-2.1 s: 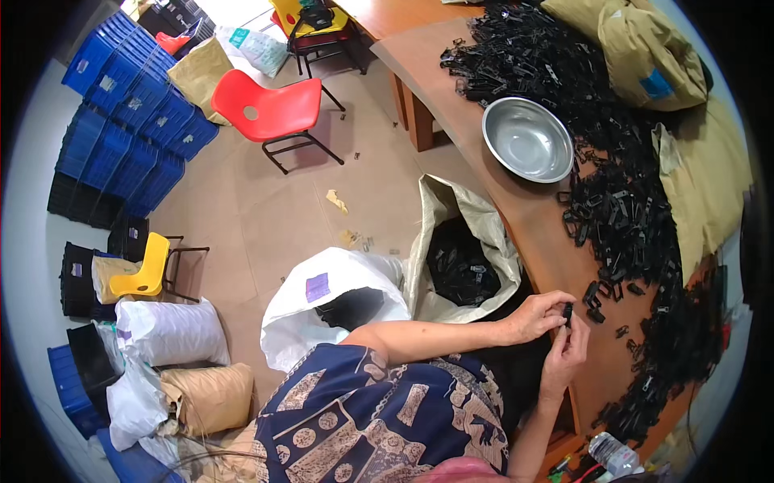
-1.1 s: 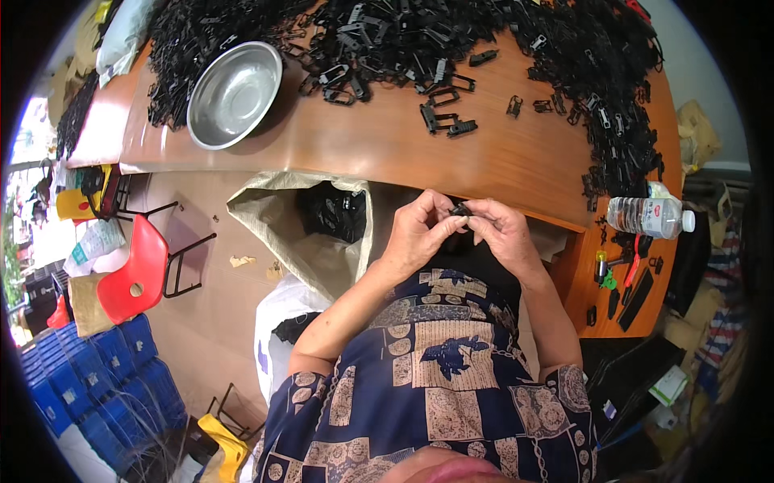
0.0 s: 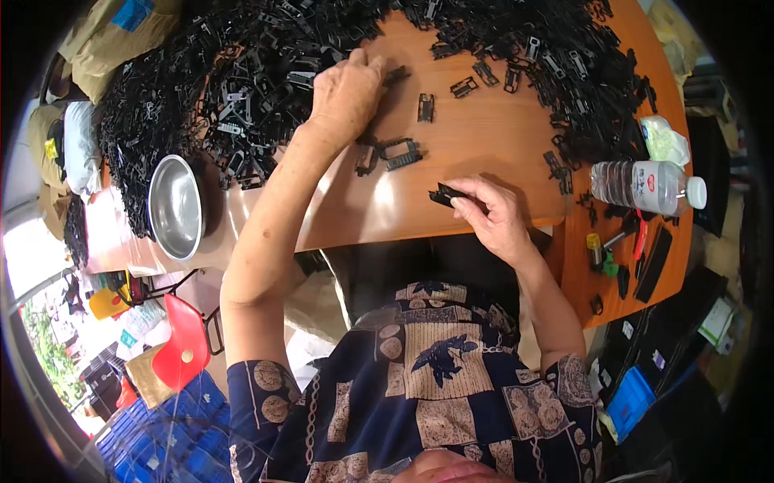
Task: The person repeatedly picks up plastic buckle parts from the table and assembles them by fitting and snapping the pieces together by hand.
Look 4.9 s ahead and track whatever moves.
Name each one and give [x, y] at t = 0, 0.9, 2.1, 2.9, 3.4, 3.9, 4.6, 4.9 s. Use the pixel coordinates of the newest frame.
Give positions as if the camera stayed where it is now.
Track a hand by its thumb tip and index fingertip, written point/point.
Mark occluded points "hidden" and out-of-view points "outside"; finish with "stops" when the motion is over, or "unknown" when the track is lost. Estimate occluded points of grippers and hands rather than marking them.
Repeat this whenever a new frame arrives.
black plastic buckle assembly: [447, 196] [402, 244] [410, 229] hidden hidden hidden hidden hidden
black plastic buckle lever: [394, 77] [375, 246] [406, 230] hidden hidden hidden hidden hidden
black plastic buckle frame: [356, 146] [356, 146] [356, 146] [366, 156] [362, 171] [403, 241] [410, 208] [449, 173]
small black buckle insert: [463, 87] [463, 87] [463, 87] [467, 85] [466, 136] [421, 225] [417, 203] [449, 175]
left hand: [376, 83]/[369, 73] [386, 255]/[372, 236] [431, 236]/[409, 185] [378, 176]/[359, 153] [362, 184]/[348, 168] [413, 239]/[402, 219] [419, 205]/[414, 195] [389, 55]/[388, 49]
right hand: [455, 203]/[451, 185] [415, 244]/[411, 231] [434, 226]/[428, 211] [484, 92]/[474, 80] [484, 138]/[476, 130] [436, 237]/[428, 225] [437, 216]/[429, 200] [461, 187]/[458, 166]

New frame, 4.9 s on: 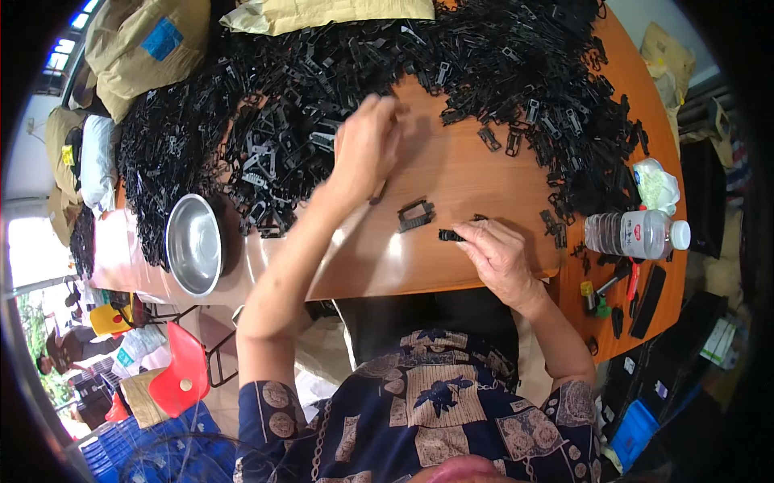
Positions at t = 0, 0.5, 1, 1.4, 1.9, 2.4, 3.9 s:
black plastic buckle frame: [452, 235] [460, 232] [427, 238] [398, 243] [346, 274] [382, 294] [408, 320]
left hand: [402, 122]/[401, 115] [415, 77]/[399, 69] [428, 170]/[438, 176] [390, 275]/[399, 272] [331, 289]/[346, 274] [353, 299]/[365, 301] [424, 319]/[413, 285]
right hand: [464, 245]/[461, 227] [466, 241]/[469, 226] [495, 216]/[491, 197] [410, 233]/[401, 216] [350, 278]/[338, 269] [392, 283]/[380, 274] [431, 314]/[428, 303]

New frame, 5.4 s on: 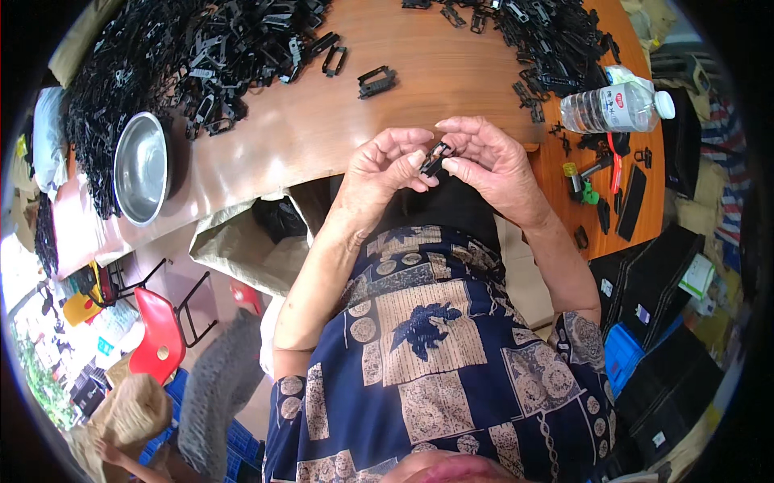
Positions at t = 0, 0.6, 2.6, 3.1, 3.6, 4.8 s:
small black buckle insert: [435, 159] [496, 183] hidden hidden hidden hidden
black plastic buckle assembly: hidden hidden [387, 144] [406, 127] [415, 122] hidden
left hand: [422, 155]/[428, 140] [453, 182]/[454, 155] [395, 151]/[381, 135] [391, 122]/[387, 123] [322, 64]/[317, 48] outside
right hand: [448, 160]/[439, 128] [509, 189]/[504, 178] [413, 150]/[404, 139] [425, 132]/[415, 117] [429, 124]/[425, 110] [434, 123]/[426, 114]

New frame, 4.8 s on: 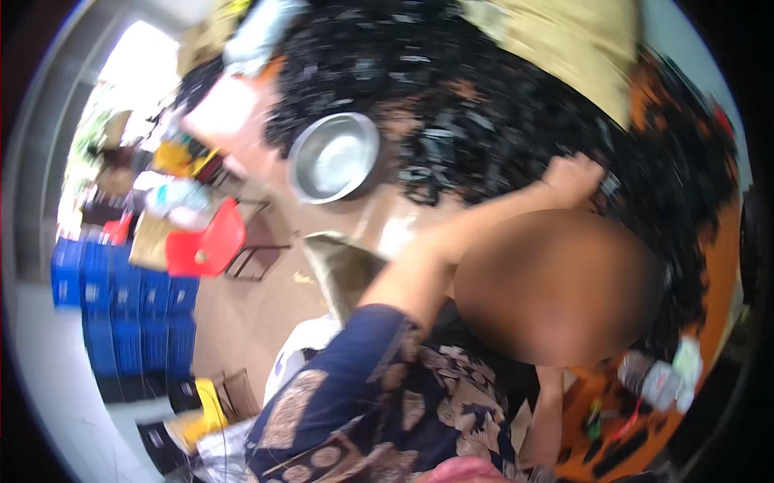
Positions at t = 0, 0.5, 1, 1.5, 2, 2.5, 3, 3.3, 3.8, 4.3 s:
black plastic buckle assembly: hidden [539, 293] [479, 298] [480, 309] [468, 302] [483, 321] [491, 316] [512, 307] [512, 291] [512, 291]
small black buckle insert: hidden hidden hidden hidden hidden hidden [599, 218] [599, 218] [597, 215] [606, 244]
left hand: [582, 182]/[584, 174] [523, 269]/[532, 274] [478, 274]/[486, 280] [472, 284]/[474, 288] [469, 282]/[467, 287] [487, 327]/[495, 301] [503, 327]/[508, 281] [518, 317]/[528, 287] [523, 287]/[521, 271] [547, 200]/[547, 186]
right hand: [543, 313]/[544, 305] [551, 297]/[549, 283] [493, 296]/[488, 290] [495, 306]/[491, 295] [485, 306]/[484, 297] [495, 327]/[494, 321] [509, 323]/[512, 311] [528, 313]/[529, 306] [596, 226]/[597, 221] [601, 248]/[605, 239]

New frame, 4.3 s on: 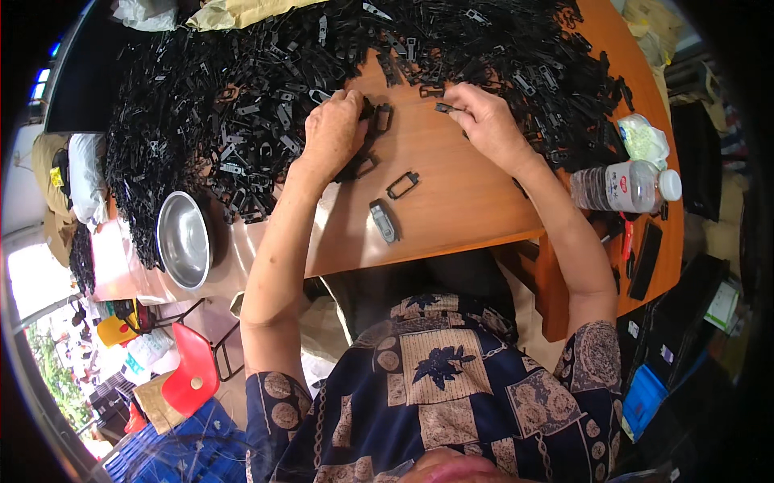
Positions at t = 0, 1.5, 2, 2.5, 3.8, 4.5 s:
small black buckle insert: [446, 107] [446, 162] [454, 158] [405, 229] hidden hidden
black plastic buckle frame: [364, 111] [442, 164] [450, 160] [409, 211] [399, 258] hidden
black plastic buckle lever: hidden hidden [388, 73] [397, 198] [399, 258] hidden
left hand: [365, 118]/[355, 107] [426, 149]/[419, 145] [365, 77]/[368, 64] [379, 190]/[397, 187] [402, 209]/[398, 227] [417, 172]/[406, 154]
right hand: [454, 113]/[450, 102] [454, 168]/[454, 152] [461, 164]/[456, 149] [430, 212]/[428, 202] [435, 238]/[436, 226] [433, 191]/[436, 186]

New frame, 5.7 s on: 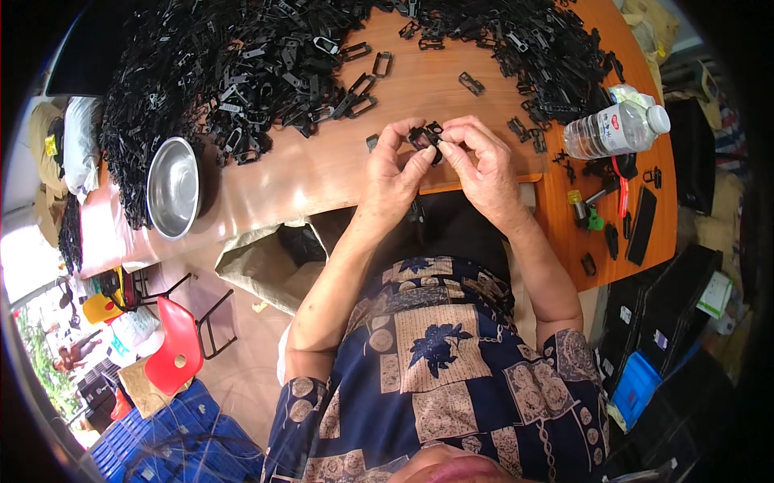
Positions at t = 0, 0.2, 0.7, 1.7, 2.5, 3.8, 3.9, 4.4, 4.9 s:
black plastic buckle frame: [420, 138] [419, 137] [424, 130] [462, 99] [414, 146] hidden hidden hidden hidden
small black buckle insert: [433, 135] [437, 137] [426, 130] [462, 99] hidden hidden hidden hidden hidden
black plastic buckle lever: hidden hidden hidden outside [395, 139] hidden hidden hidden hidden
left hand: [433, 151]/[424, 124] [430, 146]/[418, 128] [437, 139]/[421, 131] [409, 4]/outside [399, 153]/[391, 149] [288, 257]/[276, 252] [279, 247]/[268, 241] [239, 119]/[214, 113] [287, 99]/[255, 94]
right hand: [446, 144]/[448, 138] [450, 142]/[450, 140] [442, 138]/[441, 132] [472, 100]/[467, 90] [429, 151]/[423, 141] [386, 208]/[380, 201] [421, 176]/[416, 170] [480, 96]/[479, 73] [479, 92]/[470, 79]

